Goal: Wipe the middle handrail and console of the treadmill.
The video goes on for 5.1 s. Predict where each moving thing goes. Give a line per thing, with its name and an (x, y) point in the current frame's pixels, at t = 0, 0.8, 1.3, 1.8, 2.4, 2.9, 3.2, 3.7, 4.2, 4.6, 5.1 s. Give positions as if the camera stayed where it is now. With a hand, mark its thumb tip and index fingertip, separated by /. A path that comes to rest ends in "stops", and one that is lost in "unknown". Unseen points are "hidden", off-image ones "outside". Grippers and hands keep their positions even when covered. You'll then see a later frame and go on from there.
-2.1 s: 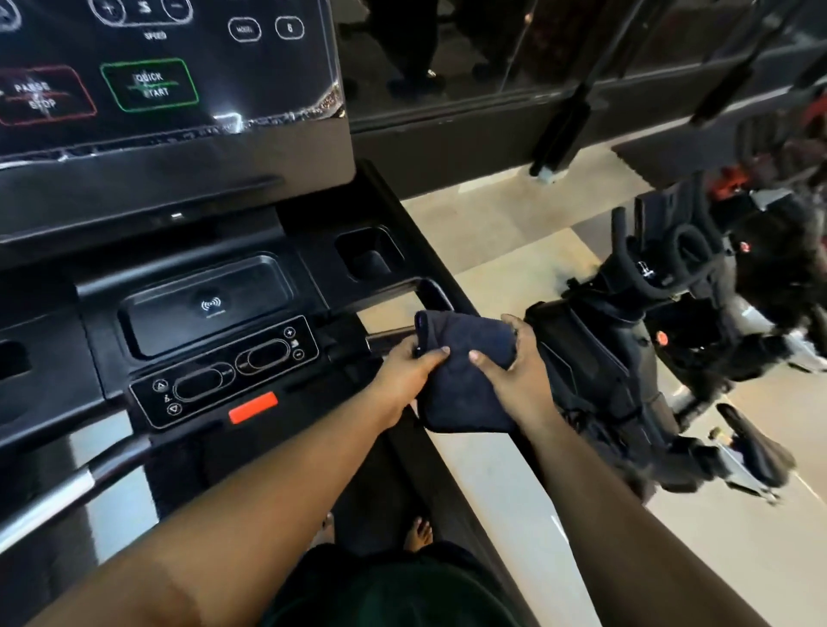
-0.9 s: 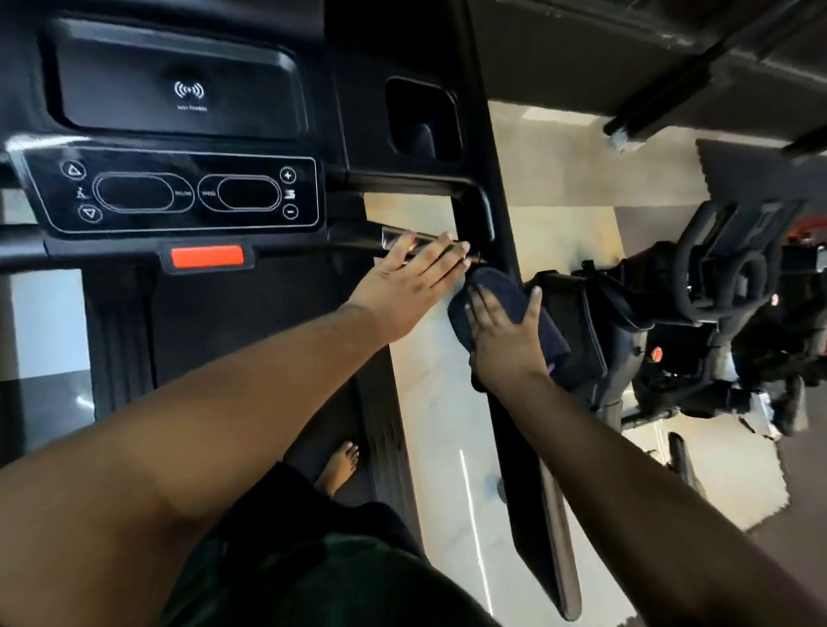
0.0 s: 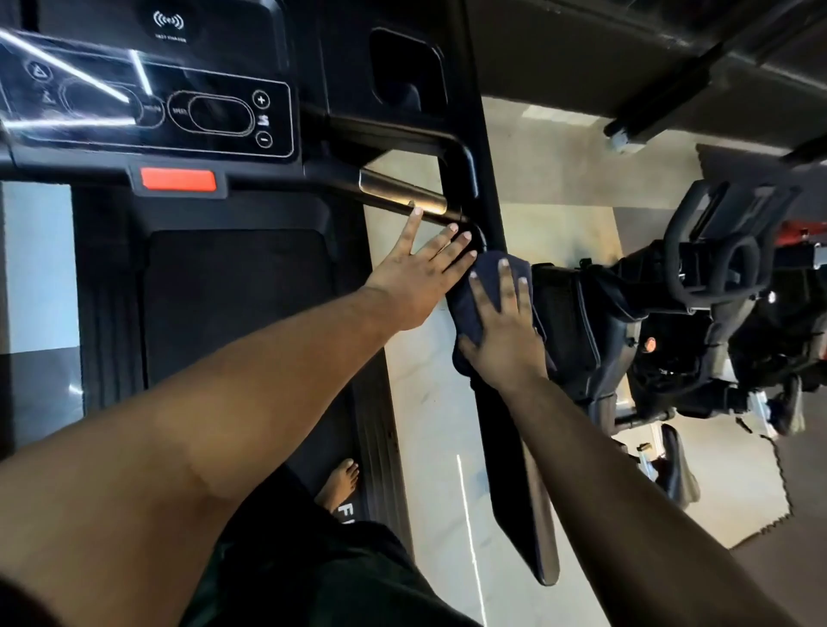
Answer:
dark navy towel: (496, 310) (498, 334) (494, 347) (510, 398) (515, 467) (524, 515) (529, 489) (546, 589) outside outside outside
left hand: (431, 292)/(470, 242) (422, 286)/(488, 251) (429, 299)/(490, 262) (440, 351)/(503, 316) (432, 386)/(498, 347) (450, 411)/(516, 380) (456, 432)/(518, 400) (547, 578)/(517, 556) outside outside outside/(554, 620)
right hand: (464, 337)/(474, 274) (468, 363)/(468, 314) (476, 379)/(479, 318) (484, 425)/(502, 365) (487, 495)/(483, 445) (504, 549)/(519, 487) (497, 517)/(502, 464) (539, 609)/(544, 562) outside outside (607, 618)/(601, 599)

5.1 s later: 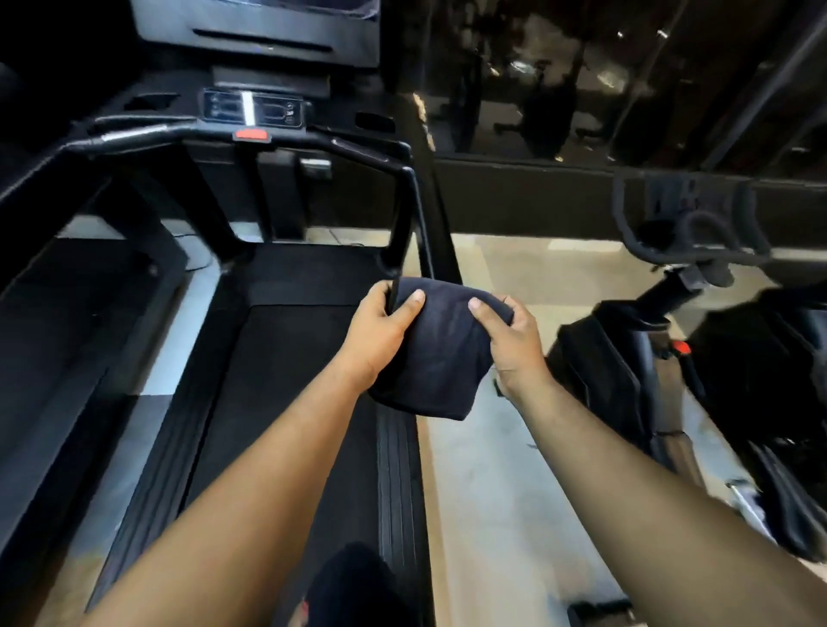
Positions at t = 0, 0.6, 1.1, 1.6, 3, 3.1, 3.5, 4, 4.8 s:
dark navy towel: (439, 346) (539, 456) (472, 314) (451, 269) (460, 277) (473, 303) (459, 283) (464, 279) (445, 254)
left hand: (421, 290)/(415, 288) (531, 404)/(519, 405) (458, 323)/(449, 332) (456, 286)/(429, 264) (468, 279)/(426, 261) (465, 279)/(426, 260) (464, 283)/(425, 263) (472, 282)/(418, 265) (477, 284)/(422, 265)
right hand: (471, 303)/(476, 308) (561, 403)/(555, 387) (470, 276)/(473, 252) (444, 272)/(450, 248) (450, 277)/(451, 253) (458, 309)/(460, 281) (461, 279)/(462, 268) (454, 290)/(441, 264) (435, 247)/(431, 226)

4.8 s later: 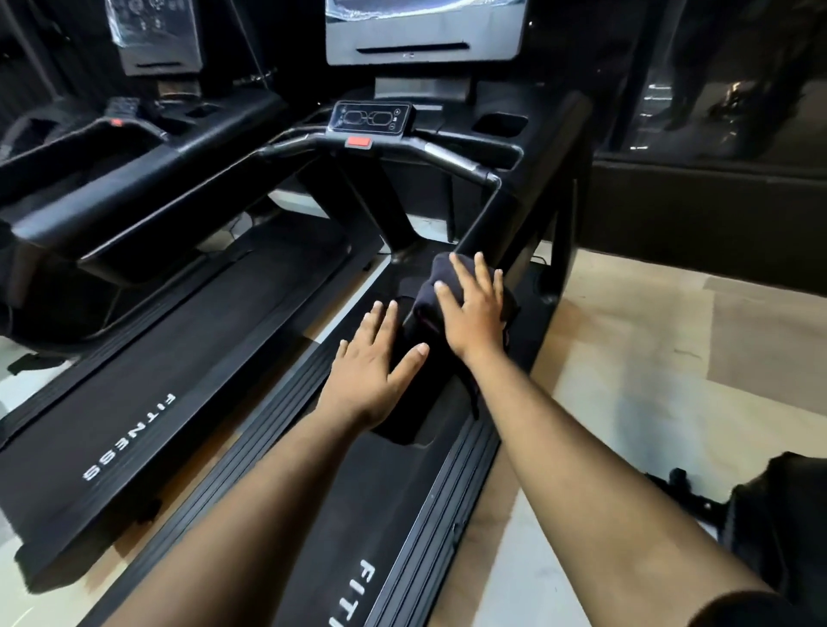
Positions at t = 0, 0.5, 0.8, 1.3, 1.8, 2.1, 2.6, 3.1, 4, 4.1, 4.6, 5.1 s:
dark navy towel: (459, 295) (482, 317) (488, 259) (499, 218) (512, 240) (483, 275) (509, 218) (523, 194) (532, 218) (540, 213) (542, 159) (551, 151)
left hand: (422, 346)/(392, 302) (439, 358)/(408, 300) (464, 322)/(428, 266) (483, 297)/(441, 242) (483, 293)/(441, 244) (481, 293)/(441, 245) (510, 251)/(465, 210) (526, 232)/(481, 192) (525, 230)/(485, 190) (531, 225)/(491, 183) (552, 176)/(505, 150) (550, 178)/(509, 145)
right hand: (438, 284)/(454, 256) (480, 302)/(498, 302) (470, 246)/(491, 222) (473, 204)/(480, 188) (516, 223)/(536, 223) (479, 275)/(502, 257) (493, 211)/(509, 185) (507, 184)/(517, 166) (537, 201)/(547, 208) (544, 193)/(551, 208) (524, 155)/(529, 138) (543, 151)/(552, 136)

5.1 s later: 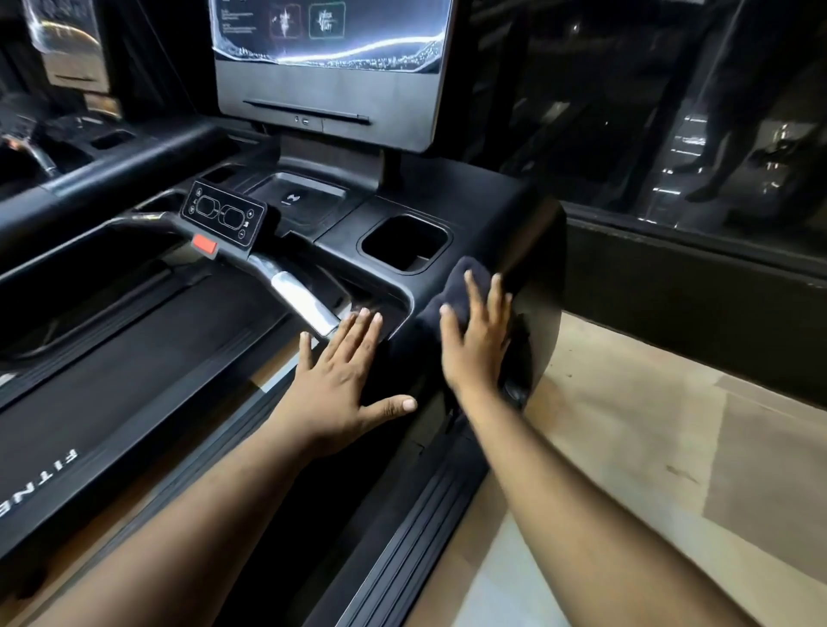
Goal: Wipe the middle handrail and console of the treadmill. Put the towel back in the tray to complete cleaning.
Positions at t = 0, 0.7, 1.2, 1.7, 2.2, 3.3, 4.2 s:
dark navy towel: (461, 304) (452, 311) (413, 348) (408, 366) (332, 489) hidden hidden
left hand: (413, 399)/(377, 308) (395, 394)/(354, 305) (317, 540)/(286, 402) outside/(243, 479) outside/(237, 473) unknown
right hand: (445, 308)/(469, 276) (414, 311)/(441, 276) (359, 345)/(387, 309) (384, 372)/(425, 336) (288, 504)/(350, 444) unknown

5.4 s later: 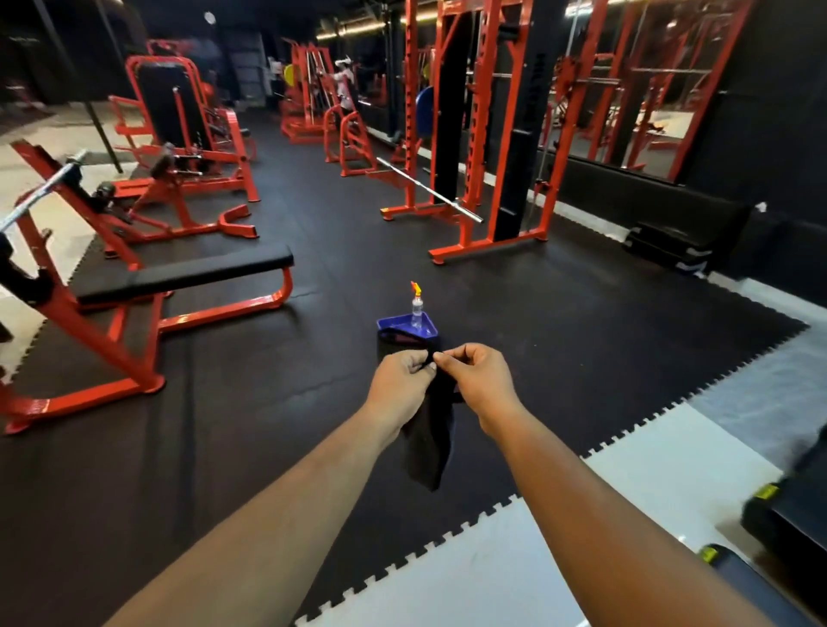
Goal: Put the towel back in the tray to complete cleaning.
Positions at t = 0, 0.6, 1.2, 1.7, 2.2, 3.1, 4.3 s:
dark navy towel: (426, 411) (392, 317) (335, 246) (353, 202) (374, 179) (359, 208) (400, 281)
left hand: (434, 369)/(439, 360) (373, 287)/(384, 287) (308, 227)/(307, 232) (341, 206)/(339, 206) (359, 163)/(363, 165) (353, 197)/(346, 195) (389, 282)/(391, 282)
right hand: (436, 356)/(439, 366) (406, 293)/(389, 276) (357, 233)/(363, 224) (360, 168)/(366, 162) (378, 152)/(374, 146) (372, 201)/(384, 200) (414, 282)/(412, 281)

